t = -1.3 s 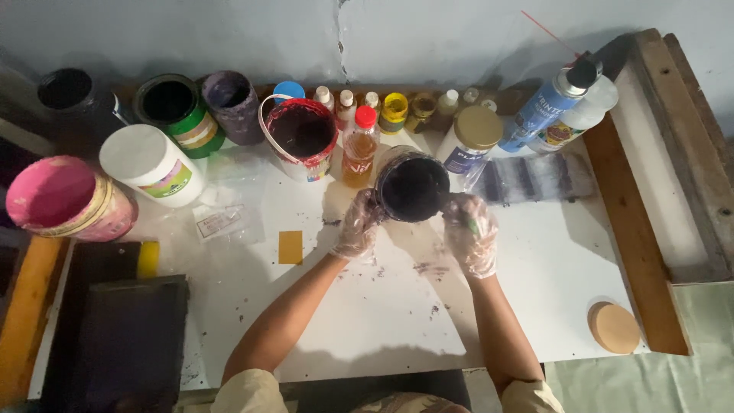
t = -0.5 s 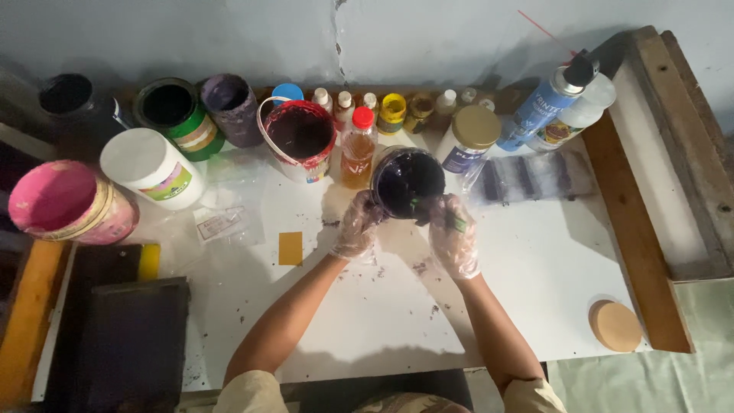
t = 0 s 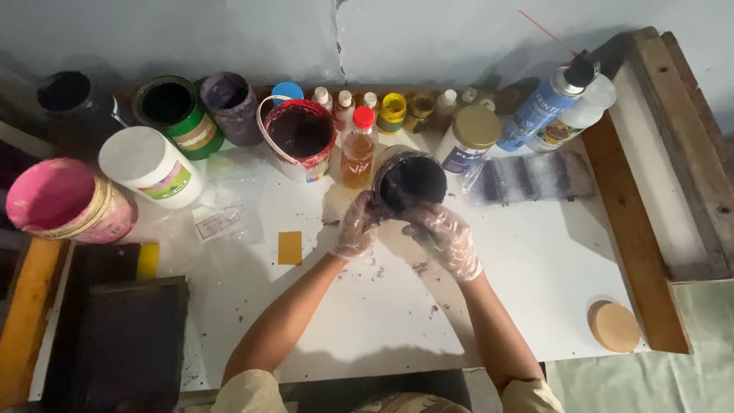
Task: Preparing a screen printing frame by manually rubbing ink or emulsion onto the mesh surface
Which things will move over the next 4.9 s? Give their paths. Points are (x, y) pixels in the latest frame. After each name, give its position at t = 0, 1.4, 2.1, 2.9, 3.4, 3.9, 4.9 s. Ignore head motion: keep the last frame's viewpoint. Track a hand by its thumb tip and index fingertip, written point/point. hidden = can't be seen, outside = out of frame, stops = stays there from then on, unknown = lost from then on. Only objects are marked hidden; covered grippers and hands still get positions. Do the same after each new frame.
green stirring stick: (420, 220) (445, 212) (449, 213) (446, 213) (447, 211) (444, 215) (437, 214)
left hand: (382, 222)/(383, 199) (387, 212)/(386, 206) stops
right hand: (403, 222)/(408, 215) (439, 210)/(439, 204) (454, 194)/(450, 198) (444, 212)/(441, 214) (438, 205)/(441, 203) (435, 207)/(434, 206) (422, 222)/(422, 213)

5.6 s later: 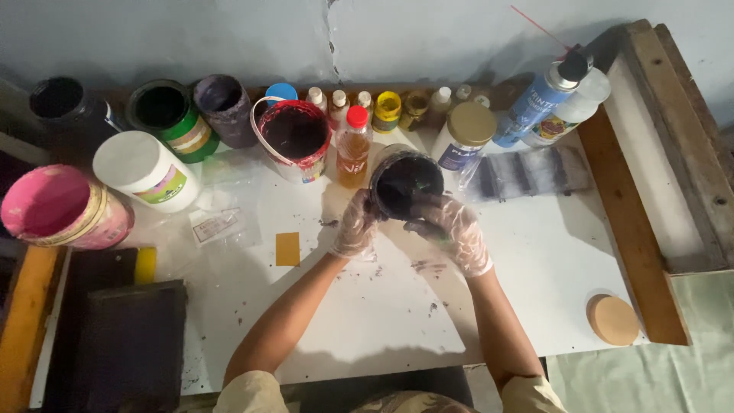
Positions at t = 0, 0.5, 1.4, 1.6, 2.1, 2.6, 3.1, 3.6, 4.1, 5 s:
green stirring stick: (424, 215) (418, 218) (422, 210) (425, 212) (442, 200) (431, 203) stops
right hand: (412, 225)/(410, 217) (404, 231)/(407, 218) (409, 221)/(413, 203) (415, 218)/(420, 205) (441, 189)/(441, 193) (420, 200)/(424, 201) (421, 201)/(424, 207) (421, 198)/(425, 205) (425, 203)/(429, 209) (434, 196)/(434, 204)

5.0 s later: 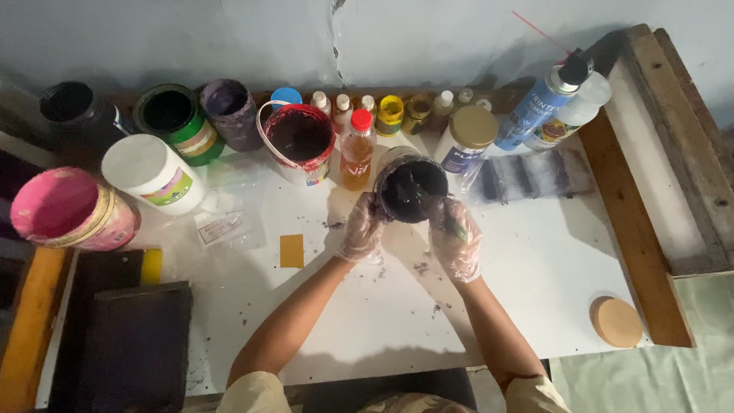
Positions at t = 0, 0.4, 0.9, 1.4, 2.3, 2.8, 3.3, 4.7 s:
green stirring stick: (436, 211) (443, 205) (447, 202) (433, 211) (416, 219) (414, 223) (422, 216) (432, 210)
left hand: (383, 207)/(383, 207) (384, 209)/(384, 208) (389, 208)/(388, 205) (397, 215)/(388, 198) (381, 212)/(370, 191) (381, 210)/(380, 197) (389, 214)/(385, 201) (379, 207)/(381, 204)
right hand: (437, 200)/(437, 208) (449, 193)/(442, 195) (446, 200)/(449, 196) (421, 212)/(425, 214) (409, 227)/(408, 217) (403, 234)/(401, 227) (418, 225)/(417, 212) (426, 211)/(430, 215)

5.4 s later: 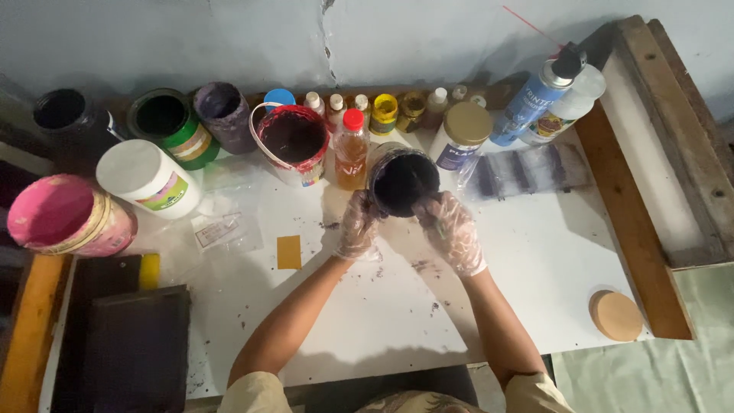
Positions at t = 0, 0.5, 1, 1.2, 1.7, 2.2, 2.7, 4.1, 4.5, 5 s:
clear jar of dark purple ink: (403, 180) (401, 181) (402, 181) (401, 180) (402, 163) stops
green stirring stick: (424, 205) (425, 207) (419, 204) (422, 201) (449, 170) (450, 148) stops
clear plastic bag: hidden hidden hidden hidden hidden hidden hidden (253, 202) (235, 205) (217, 215)
left hand: (374, 206)/(374, 206) (370, 212)/(367, 196) (375, 209)/(371, 202) (368, 202)/(373, 201) (376, 182)/(376, 173) (389, 181)/(382, 178) (342, 227)/(344, 229) (337, 302)/(331, 296) (321, 299)/(310, 299) (278, 266)/(280, 266)
right hand: (420, 210)/(426, 208) (421, 206)/(419, 214) (415, 206)/(421, 210) (427, 196)/(428, 198) (456, 199)/(488, 159) (489, 184)/(458, 176) (451, 193)/(441, 197) (300, 222)/(292, 215) (246, 239)/(250, 223) (239, 214)/(236, 219)

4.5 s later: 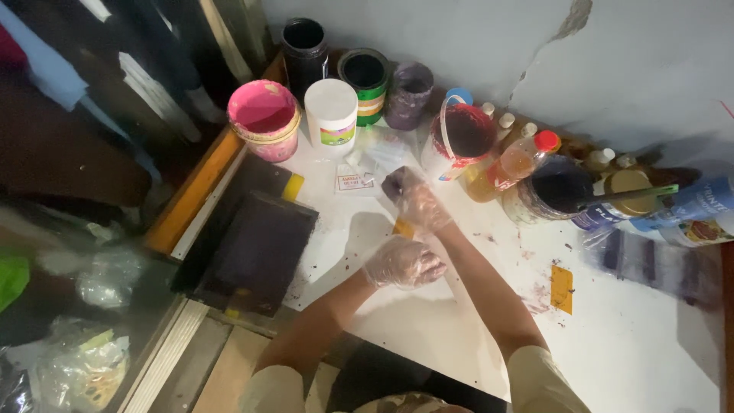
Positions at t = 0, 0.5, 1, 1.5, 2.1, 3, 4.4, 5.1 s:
clear plastic bag: (385, 161) (393, 159) (432, 177) (514, 213) (479, 231) (484, 216) (502, 270) (506, 262)
left hand: (439, 270)/(427, 265) (421, 223)/(420, 224) (456, 261)/(468, 246) (407, 225)/(429, 183) (424, 208)/(420, 197) (393, 205)/(396, 185) (411, 204)/(408, 191) (473, 224)/(473, 209)
right hand: (380, 192)/(388, 181) (411, 166)/(404, 169) (452, 169)/(444, 171) (548, 233)/(533, 225) (544, 272)/(547, 257) (488, 212)/(495, 202) (448, 249)/(454, 248) (579, 240)/(550, 234)

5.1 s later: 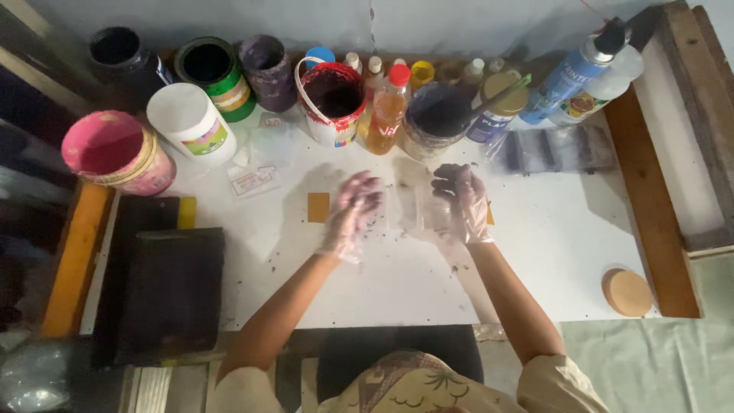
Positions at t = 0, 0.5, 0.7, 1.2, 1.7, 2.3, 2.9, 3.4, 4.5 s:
left hand: (364, 187)/(364, 171) (388, 182)/(374, 171) (357, 191)/(364, 173) (363, 179)/(365, 166) (326, 182)/(367, 167) (298, 170)/(321, 157) (347, 189)/(357, 200) (204, 285)/(191, 280) (127, 307)/(120, 330)
right hand: (465, 164)/(441, 167) (469, 166)/(444, 168) (448, 219)/(476, 170) (487, 189)/(498, 189) (436, 178)/(443, 170) (491, 183)/(492, 182) (453, 191)/(435, 202) (291, 266)/(287, 271) (223, 309)/(236, 315)

